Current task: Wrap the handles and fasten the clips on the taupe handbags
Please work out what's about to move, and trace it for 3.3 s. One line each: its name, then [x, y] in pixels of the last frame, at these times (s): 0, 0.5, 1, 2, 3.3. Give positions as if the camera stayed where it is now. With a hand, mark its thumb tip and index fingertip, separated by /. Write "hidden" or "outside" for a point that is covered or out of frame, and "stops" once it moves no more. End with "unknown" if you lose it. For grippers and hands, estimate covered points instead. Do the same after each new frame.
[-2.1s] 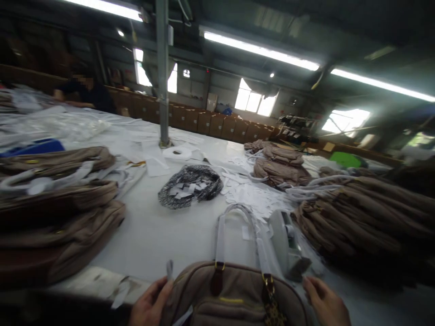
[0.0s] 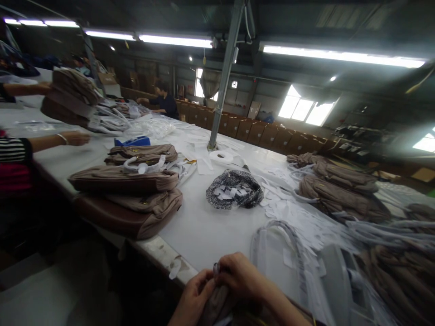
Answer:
taupe handbag with wrapped handles: [251, 310] [251, 305] [257, 308] [264, 308] outside
left hand: [216, 277]/[221, 277] [215, 275]/[214, 279] [216, 278]/[216, 283] [216, 281]/[218, 276] [218, 277]/[218, 290]
right hand: [221, 278]/[222, 283] [236, 253]/[230, 246] [221, 276]/[212, 274] [219, 269]/[217, 272] [234, 253]/[232, 245]

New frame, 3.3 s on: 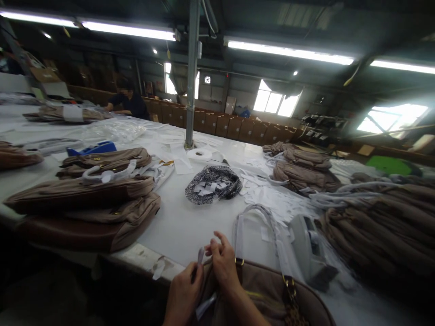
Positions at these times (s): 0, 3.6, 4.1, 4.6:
taupe handbag with wrapped handles: [258, 299] [244, 297] stops
left hand: [201, 265]/[203, 277] [269, 279]/[267, 279] [259, 272]/[254, 274] [266, 291]/[258, 301]

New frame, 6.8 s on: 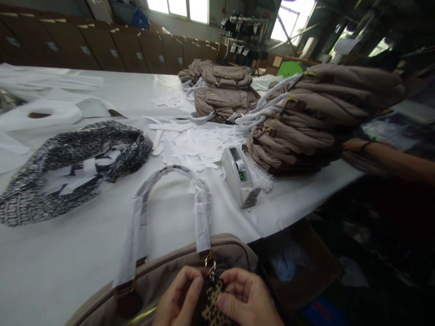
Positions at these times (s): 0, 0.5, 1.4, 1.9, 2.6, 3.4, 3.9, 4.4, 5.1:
leopard-print clip charm: [215, 304] [210, 296] [211, 295] [216, 288] [214, 288] [216, 291] [217, 283] [216, 289] [215, 287]
right hand: [218, 301]/[218, 286] [217, 311]/[211, 296] [213, 307]/[207, 295] [226, 278]/[219, 271] [218, 270]/[212, 272] [216, 278]/[216, 273] [221, 278]/[216, 269] [219, 280]/[217, 263] [238, 254]/[231, 260]

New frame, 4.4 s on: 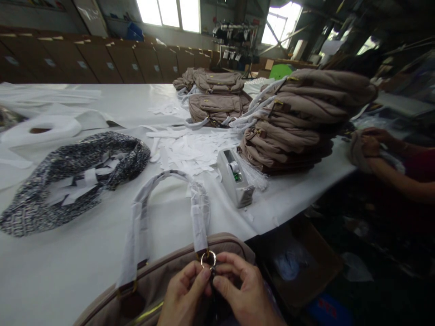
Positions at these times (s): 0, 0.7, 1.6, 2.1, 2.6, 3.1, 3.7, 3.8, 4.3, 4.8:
leopard-print clip charm: [214, 284] [213, 282] [214, 273] [207, 281] [198, 290] [208, 279] [211, 274] [211, 271] [208, 264] [196, 279]
left hand: [211, 268]/[208, 287] [206, 265]/[207, 274] [210, 264]/[210, 257] [203, 262]/[207, 258] [191, 263]/[197, 267] [202, 258]/[205, 253] [205, 249]/[207, 248] [204, 248]/[207, 248] [201, 236]/[206, 240] [183, 251]/[189, 255]
right hand: [216, 276]/[215, 261] [232, 249]/[227, 256] [222, 254]/[217, 264] [212, 255]/[205, 261] [196, 268]/[192, 271] [209, 255]/[206, 257] [206, 249]/[206, 254] [205, 247]/[207, 250] [206, 232]/[209, 233] [199, 248]/[205, 252]

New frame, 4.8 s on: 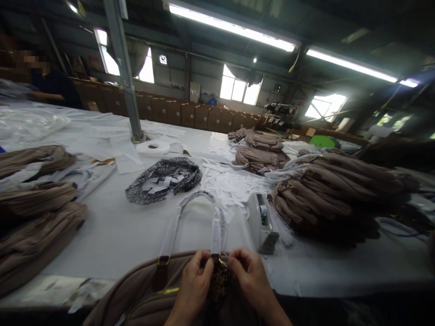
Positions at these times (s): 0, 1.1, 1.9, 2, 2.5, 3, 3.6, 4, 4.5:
leopard-print clip charm: [219, 283] [225, 293] [212, 279] [211, 281] [209, 279] [211, 275] [208, 278] stops
left hand: [214, 255]/[216, 263] [218, 263]/[226, 261] [213, 252]/[212, 261] [212, 255]/[212, 263] [193, 264]/[189, 271] [206, 244]/[204, 244] [205, 250]/[203, 259] [206, 251]/[202, 264] [208, 253]/[206, 263]
right hand: [229, 256]/[230, 264] [231, 256]/[225, 266] [218, 256]/[211, 257] [217, 257]/[211, 261] [215, 256]/[214, 263] [216, 253]/[214, 261] [209, 257]/[207, 267] stops

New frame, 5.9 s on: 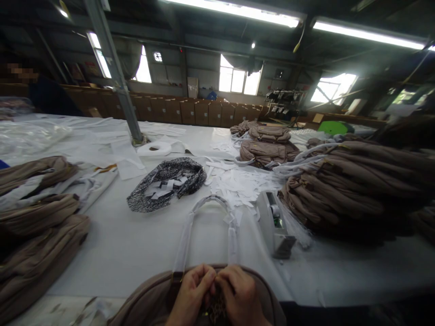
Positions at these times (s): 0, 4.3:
taupe handbag: [381, 153] outside
left hand: [216, 269]/[211, 286] [214, 166]/[239, 186]
right hand: [222, 276]/[218, 290] outside

